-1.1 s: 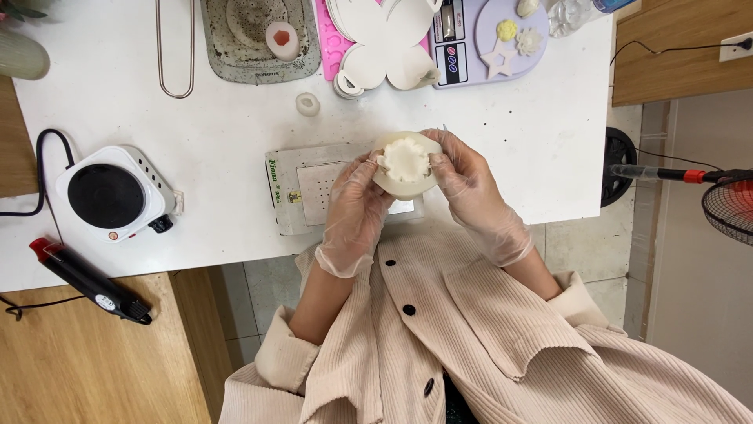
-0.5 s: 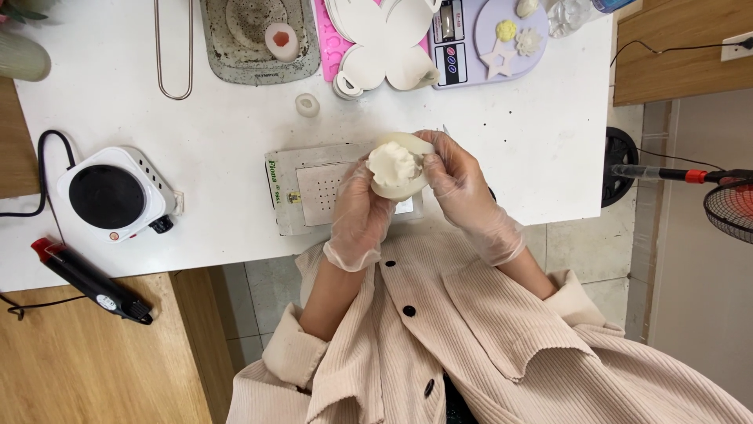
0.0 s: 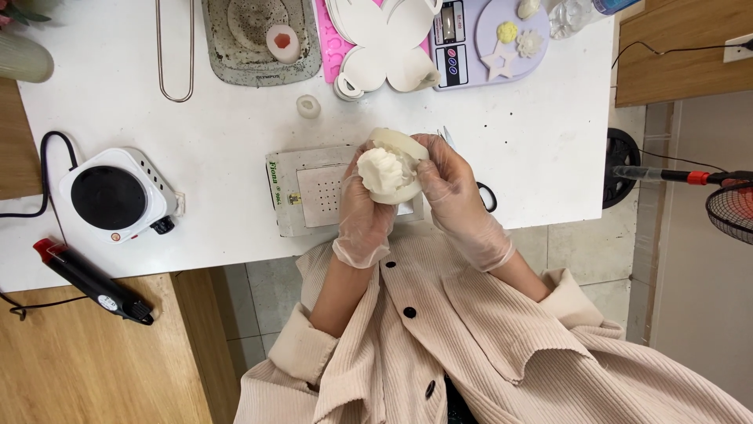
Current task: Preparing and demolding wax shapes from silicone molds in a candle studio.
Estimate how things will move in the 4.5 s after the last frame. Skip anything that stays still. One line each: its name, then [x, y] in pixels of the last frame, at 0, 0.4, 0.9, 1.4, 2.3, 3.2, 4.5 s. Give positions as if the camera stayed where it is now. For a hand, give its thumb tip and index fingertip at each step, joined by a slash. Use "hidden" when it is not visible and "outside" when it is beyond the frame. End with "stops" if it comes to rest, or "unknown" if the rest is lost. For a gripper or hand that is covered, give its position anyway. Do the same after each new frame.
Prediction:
round translucent silicone mold: [398, 164] [392, 164] [395, 158] [379, 160] [368, 178] [360, 183] [358, 186]
large white wax flower: [381, 170] [379, 173] [397, 169] [396, 168] [419, 149] [423, 142] [431, 142]
left hand: [365, 157]/[377, 142] [362, 147]/[368, 140] [368, 146]/[373, 138] [368, 153]/[364, 147] [355, 169]/[348, 163] [346, 172]/[340, 169] [346, 178]/[339, 173]
right hand: [418, 164]/[405, 144] [411, 170]/[398, 149] [406, 176]/[406, 139] [399, 185]/[413, 106] [422, 154]/[411, 145] [449, 137]/[417, 135] [439, 145]/[420, 133]

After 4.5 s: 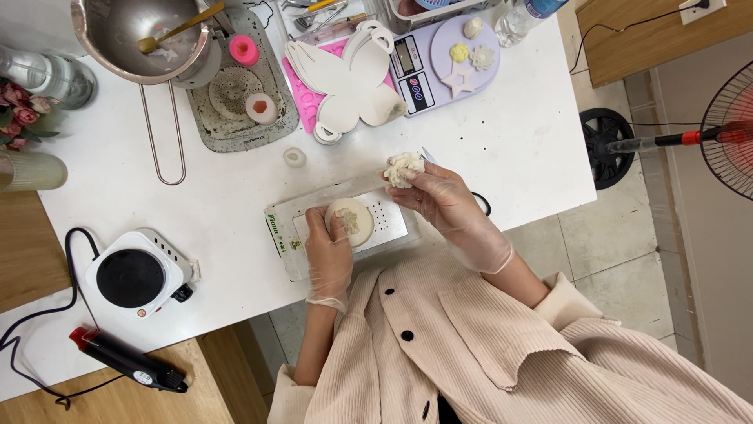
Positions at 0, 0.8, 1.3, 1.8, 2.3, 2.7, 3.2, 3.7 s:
round translucent silicone mold: [349, 221] [347, 224] [351, 211] [351, 207] [356, 203] [350, 201] [351, 181] [363, 183]
large white wax flower: [404, 170] [443, 145] [465, 104] [481, 78] [424, 55] [427, 46] [434, 35] [434, 35]
left hand: [336, 216]/[330, 213] [334, 215]/[330, 213] [339, 201]/[334, 201] [339, 198]/[334, 199] [344, 195]/[338, 195] [338, 193]/[334, 195] [335, 181]/[325, 178] [353, 201]/[327, 176]
right hand: [410, 171]/[394, 163] [422, 168]/[432, 121] [442, 116]/[461, 87] [466, 91]/[482, 62] [417, 74]/[425, 35] [420, 68]/[432, 26] [381, 158]/[375, 118] [388, 182]/[378, 147]

